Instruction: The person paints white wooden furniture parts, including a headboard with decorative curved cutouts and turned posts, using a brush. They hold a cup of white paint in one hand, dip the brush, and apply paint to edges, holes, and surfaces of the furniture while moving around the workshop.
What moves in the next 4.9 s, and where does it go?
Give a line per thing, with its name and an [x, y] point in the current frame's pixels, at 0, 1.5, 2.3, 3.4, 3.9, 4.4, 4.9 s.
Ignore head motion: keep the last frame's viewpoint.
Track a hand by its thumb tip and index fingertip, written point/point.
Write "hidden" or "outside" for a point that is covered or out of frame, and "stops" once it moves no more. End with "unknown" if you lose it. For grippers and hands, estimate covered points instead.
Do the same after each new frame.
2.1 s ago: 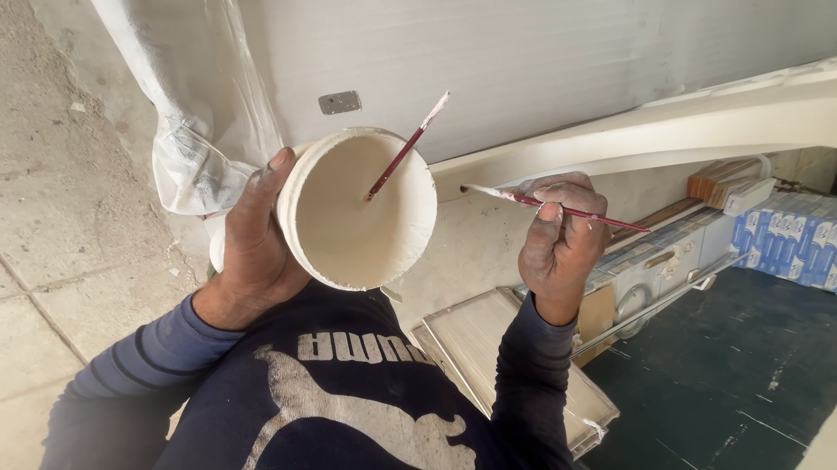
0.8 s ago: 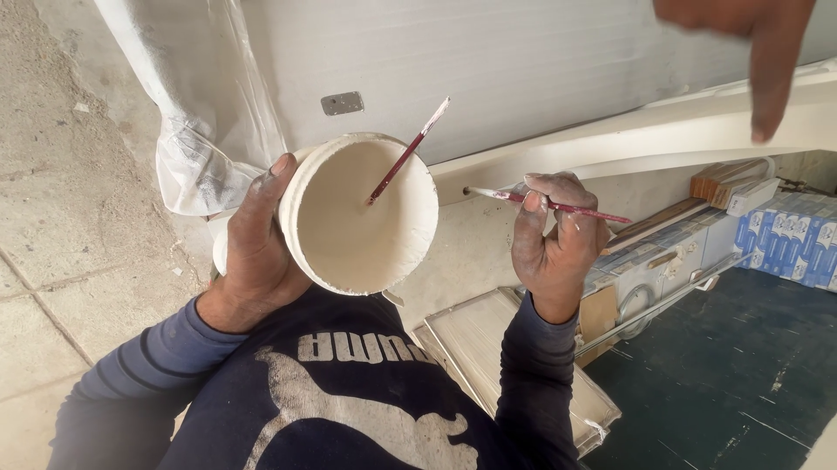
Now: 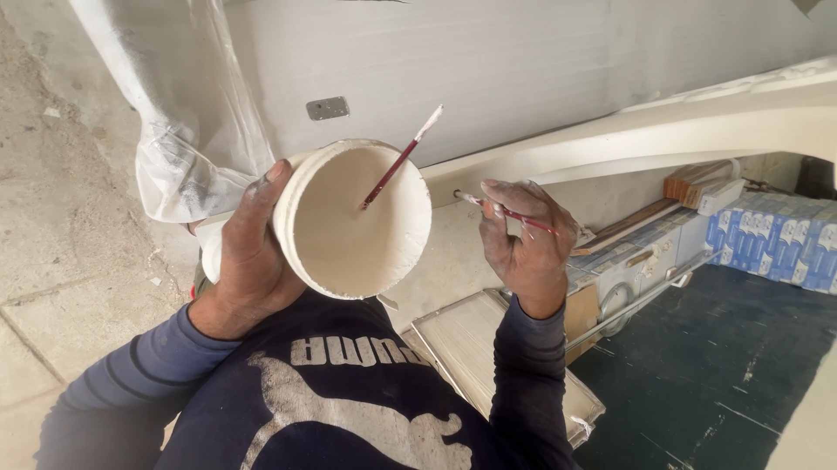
white paint cup: [353, 219] [347, 219] [348, 220] [351, 221] [345, 222] [337, 222] [334, 221]
thin maroon paintbrush: [510, 214] [514, 214] [504, 236] [504, 223] [532, 216] [533, 218] [576, 227]
maroon paintbrush with paint-coated end: [402, 158] [395, 157] [395, 158] [401, 158] [391, 158] [377, 158] [373, 157]
left hand: [274, 174]/[331, 163] [266, 177]/[320, 166] [268, 174]/[328, 164] [272, 177]/[328, 164] [267, 180]/[325, 166] [258, 184]/[302, 183] [252, 185]/[296, 171]
right hand: [488, 196]/[498, 186] [501, 196]/[510, 185] [485, 215]/[498, 208] [487, 210]/[497, 193] [512, 205]/[524, 188] [510, 200]/[521, 188] [556, 217]/[563, 194]

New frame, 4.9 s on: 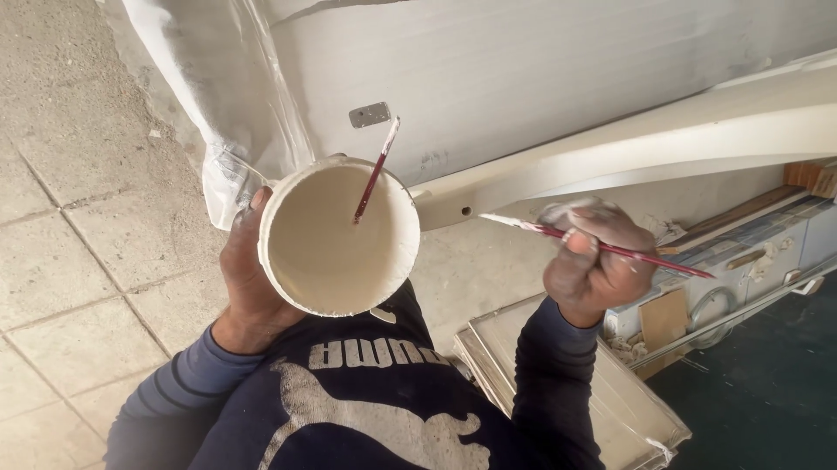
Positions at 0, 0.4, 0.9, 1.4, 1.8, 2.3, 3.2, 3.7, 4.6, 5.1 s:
white paint cup: [339, 236] [338, 233] [318, 239] [294, 245] [337, 241] [349, 237] [333, 236] [325, 228] [331, 230] [331, 229]
thin maroon paintbrush: [595, 245] [557, 170] [441, 290] [569, 296] [481, 303] [486, 279] [606, 247] [583, 248] [543, 264] [548, 264]
maroon paintbrush with paint-coated end: [377, 170] [375, 166] [354, 170] [322, 176] [371, 178] [390, 178] [369, 171] [355, 161] [366, 165] [366, 164]
left hand: [255, 205]/[301, 188] [252, 204]/[300, 188] [231, 212]/[291, 185] [213, 209]/[273, 174] [250, 195]/[329, 156] [265, 201]/[334, 157] [250, 189]/[330, 159] [249, 183]/[318, 150] [244, 186]/[320, 154] [242, 185]/[310, 155]
right hand: [570, 233]/[580, 207] [535, 228]/[543, 194] [408, 266]/[427, 261] [570, 344]/[588, 307] [473, 314]/[456, 283] [476, 293]/[461, 259] [643, 249]/[622, 220] [584, 253]/[583, 217] [530, 259]/[534, 230] [535, 261]/[540, 232]

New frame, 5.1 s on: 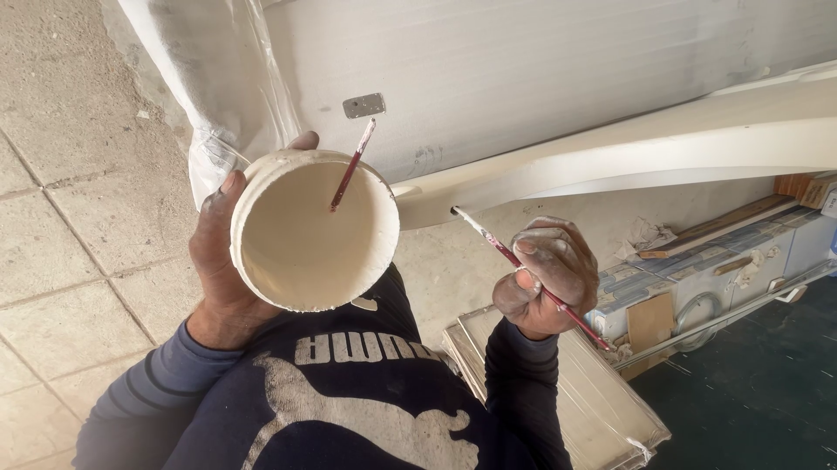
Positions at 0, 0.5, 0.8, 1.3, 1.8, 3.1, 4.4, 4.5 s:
thin maroon paintbrush: [532, 278] [538, 280] [532, 276] [522, 277] [514, 263] [546, 223] [487, 212] [473, 213]
maroon paintbrush with paint-coated end: [353, 166] [353, 165] [356, 165] [363, 169] [369, 178] stops
left hand: [222, 184]/[296, 154] [227, 182]/[309, 152] [226, 182]/[306, 153] [229, 180]/[312, 150] stops
right hand: [519, 275]/[526, 245] [527, 276]/[531, 244] [519, 270]/[523, 241] [513, 263]/[519, 236] [505, 246]/[521, 218] [540, 196]/[552, 170] [455, 242]/[470, 210] [442, 242]/[458, 212]

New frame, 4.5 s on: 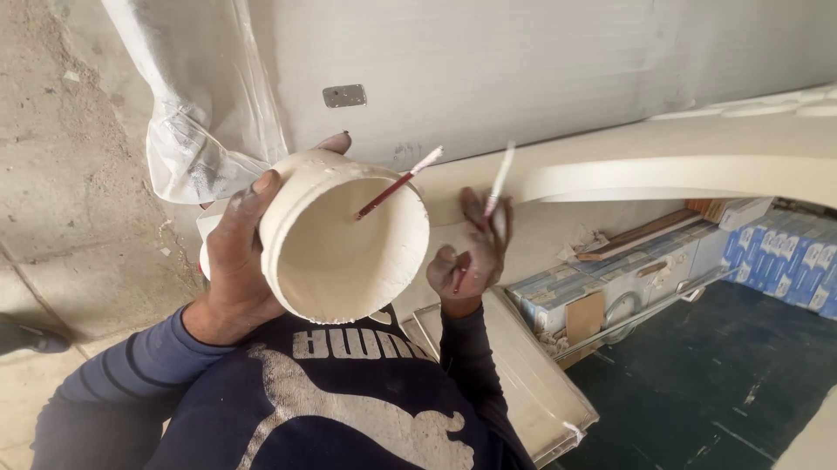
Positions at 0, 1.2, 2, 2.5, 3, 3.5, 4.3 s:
white paint cup: [344, 236] [323, 236] [307, 305] [365, 353] [323, 397] [331, 461] [371, 438]
thin maroon paintbrush: [485, 218] [564, 246] [537, 306] [493, 277] [482, 322] [455, 395] [498, 383]
maroon paintbrush with paint-coated end: [399, 183] [371, 173] [325, 238] [371, 299] [314, 350] [328, 424] [367, 404]
left hand: [265, 180]/[338, 152] [247, 181]/[333, 160] [318, 292]/[346, 210] [296, 382]/[328, 309] [275, 427]/[290, 374] outside/[307, 436] [330, 467]/[351, 416]
right hand: [453, 244]/[472, 216] [533, 256]/[547, 252] [561, 328]/[556, 311] [514, 275]/[497, 271] [503, 315]/[486, 320] [476, 385]/[461, 396] [515, 379]/[501, 383]

